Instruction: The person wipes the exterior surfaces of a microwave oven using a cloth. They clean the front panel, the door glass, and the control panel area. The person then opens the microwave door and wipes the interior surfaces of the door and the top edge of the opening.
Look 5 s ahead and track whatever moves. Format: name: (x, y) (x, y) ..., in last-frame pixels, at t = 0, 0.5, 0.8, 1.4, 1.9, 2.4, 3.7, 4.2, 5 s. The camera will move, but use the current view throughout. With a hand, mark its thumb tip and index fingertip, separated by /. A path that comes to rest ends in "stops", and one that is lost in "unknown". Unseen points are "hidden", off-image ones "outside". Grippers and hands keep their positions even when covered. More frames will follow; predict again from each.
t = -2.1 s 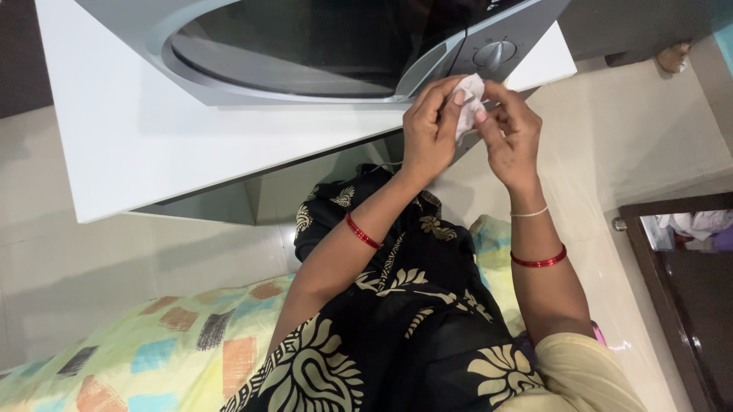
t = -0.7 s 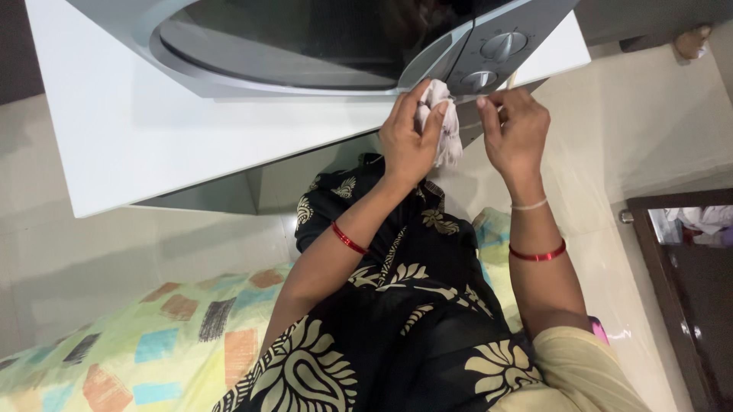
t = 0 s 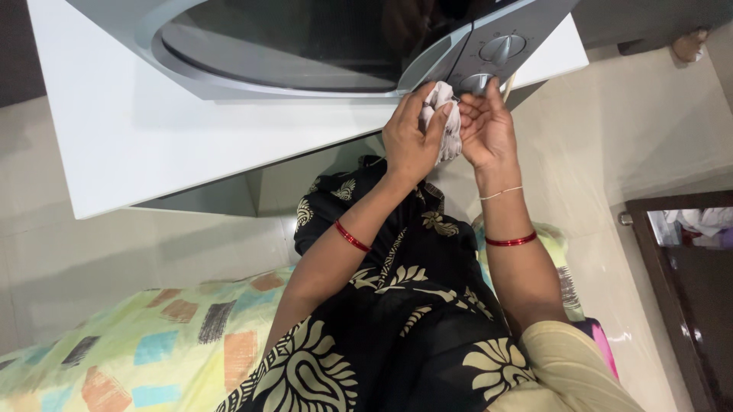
white cleaning cloth: (443, 119) (450, 114) (449, 115) (445, 116) (446, 119) (443, 118) (469, 96) (483, 115) (461, 110)
left hand: (446, 105)/(432, 83) (456, 101)/(443, 79) (454, 102)/(442, 83) (450, 104)/(438, 86) (449, 104)/(435, 86) (447, 105)/(434, 89) (449, 111)/(448, 97) (463, 115)/(462, 100) (445, 109)/(445, 97)
right hand: (493, 82)/(470, 98) (471, 84)/(480, 101) (468, 93)/(477, 97) (466, 97)/(488, 97) (473, 82)/(474, 94) (465, 85)/(473, 104) (471, 102)/(474, 82) (494, 92)/(500, 86) (465, 90)/(470, 92)

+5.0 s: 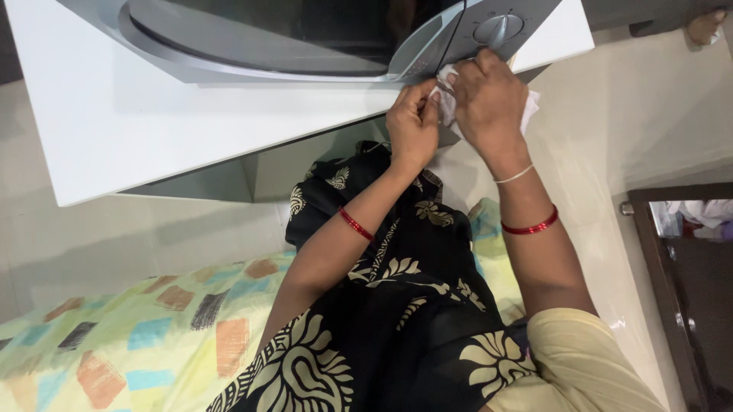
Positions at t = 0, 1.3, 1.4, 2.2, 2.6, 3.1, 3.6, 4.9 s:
white cleaning cloth: (452, 96) (465, 94) (473, 95) (456, 90) (471, 98) (500, 58) (489, 46) (485, 54)
left hand: (436, 95)/(436, 82) (451, 93)/(452, 77) (457, 98)/(457, 80) (439, 93)/(440, 85) (453, 97)/(454, 88) (467, 48)/(468, 23) (464, 60)/(473, 38) (467, 59)/(474, 40)
right hand: (456, 75)/(461, 77) (476, 73)/(479, 69) (484, 72)/(487, 68) (461, 74)/(464, 67) (478, 75)/(483, 73) (526, 38)/(544, 31) (493, 37)/(503, 35) (493, 42)/(496, 50)

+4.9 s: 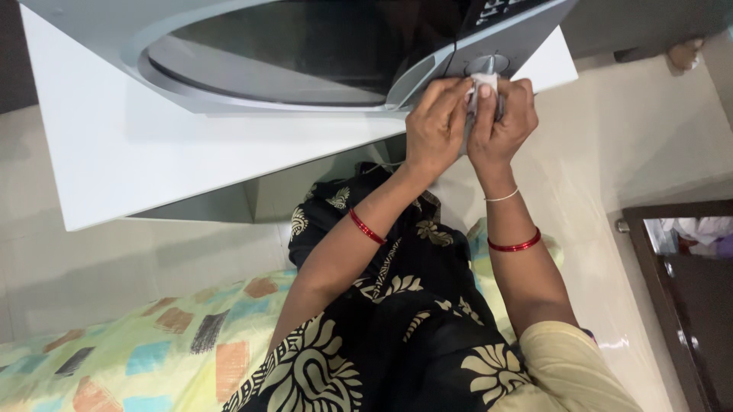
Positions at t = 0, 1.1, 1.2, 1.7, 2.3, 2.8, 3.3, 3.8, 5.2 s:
white cleaning cloth: (480, 94) (471, 103) (477, 74) (436, 47) (399, 104) (417, 93) (404, 77) (436, 77) (468, 96)
silver microwave door with dark glass: (281, 53) (281, 53) (281, 53) (281, 53) (281, 53) (281, 53) (281, 53) (276, 41) (301, 53)
left hand: (463, 98)/(469, 81) (445, 96)/(451, 77) (447, 83)/(448, 61) (416, 73)/(418, 50) (386, 121)/(388, 106) (396, 85)/(400, 71) (378, 64)/(401, 80) (411, 79)/(413, 67) (451, 114)/(426, 93)
right hand: (486, 84)/(489, 90) (478, 96)/(491, 88) (489, 70)/(507, 68) (437, 46)/(442, 41) (411, 119)/(403, 97) (436, 94)/(430, 87) (414, 64)/(419, 64) (452, 67)/(455, 65) (492, 93)/(488, 87)

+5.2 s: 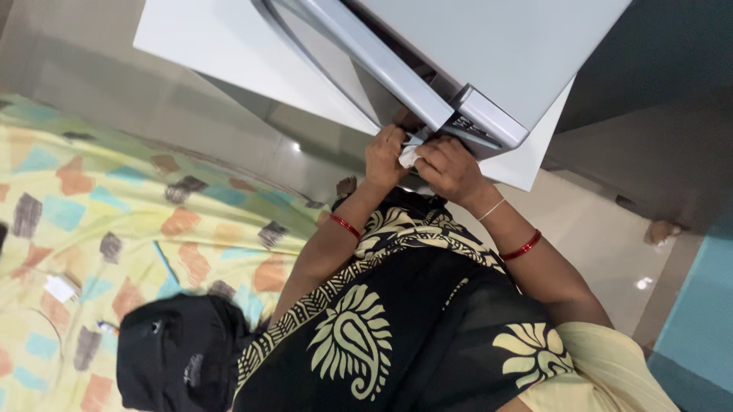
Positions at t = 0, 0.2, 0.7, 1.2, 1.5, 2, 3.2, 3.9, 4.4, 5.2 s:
white cleaning cloth: (410, 157) (411, 163) (365, 203) (258, 230) (192, 197) (124, 169) (249, 84) (357, 79) (322, 145) (274, 131)
silver microwave door with dark glass: (349, 57) (346, 63) (322, 92) (227, 106) (203, 66) (172, 51) (164, 79) stops
clear food container with gray clip lid: hidden hidden (380, 30) (380, 30) (380, 30) (380, 30) (380, 30) (353, 28) (314, 91) (233, 37)
left hand: (412, 157)/(403, 135) (406, 161)/(398, 144) (358, 193)/(345, 172) (233, 215)/(212, 208) (170, 207)/(152, 199) (118, 189)/(108, 184) (230, 75)/(228, 71) (345, 33)/(342, 42) (298, 132)/(297, 137) (225, 112)/(231, 124)
right hand: (424, 164)/(421, 160) (419, 166)/(422, 166) (375, 203)/(379, 202) (271, 225)/(272, 223) (206, 184)/(203, 187) (136, 148)/(121, 150) (244, 65)/(236, 53) (363, 54)/(366, 36) (321, 125)/(312, 113) (254, 85)/(233, 75)

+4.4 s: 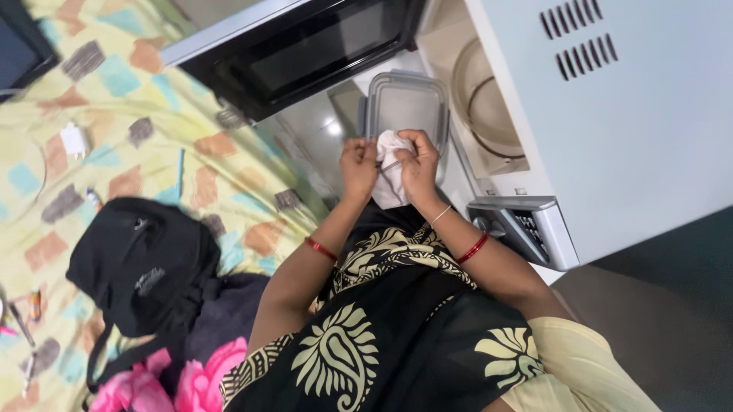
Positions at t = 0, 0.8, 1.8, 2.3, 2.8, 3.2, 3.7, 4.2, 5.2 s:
white cleaning cloth: (391, 168) (390, 159) outside outside outside outside outside outside (414, 6)
clear food container with gray clip lid: (405, 117) (393, 51) outside outside outside outside stops
left hand: (373, 143)/(370, 146) (348, 111)/(346, 122) outside outside outside outside outside outside outside
right hand: (400, 152)/(399, 138) (401, 118)/(391, 102) outside outside outside outside outside outside outside

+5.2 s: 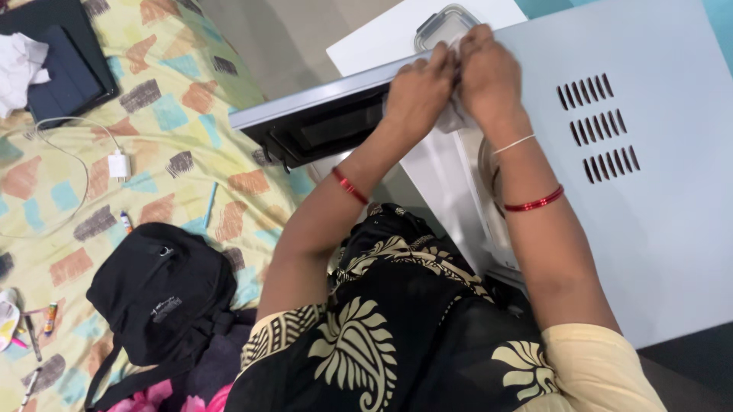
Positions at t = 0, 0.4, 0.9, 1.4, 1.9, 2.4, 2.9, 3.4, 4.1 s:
white cleaning cloth: (454, 101) (441, 96) (337, 115) (366, 96) (348, 105) (276, 132) (331, 106) (273, 110) (267, 101)
left hand: (442, 81)/(447, 55) (431, 82)/(428, 62) (320, 106)/(320, 80) (355, 99)/(356, 82) (337, 103)/(337, 75) (257, 120)/(256, 95) (323, 114)/(316, 80) (267, 123)/(264, 95) (272, 112)/(263, 95)
right hand: (463, 56)/(463, 51) (447, 66)/(442, 58) (340, 88)/(338, 81) (370, 74)/(358, 61) (342, 77)/(335, 69) (268, 102)/(257, 95) (326, 91)/(315, 77) (271, 104)/(266, 90) (271, 100)/(260, 91)

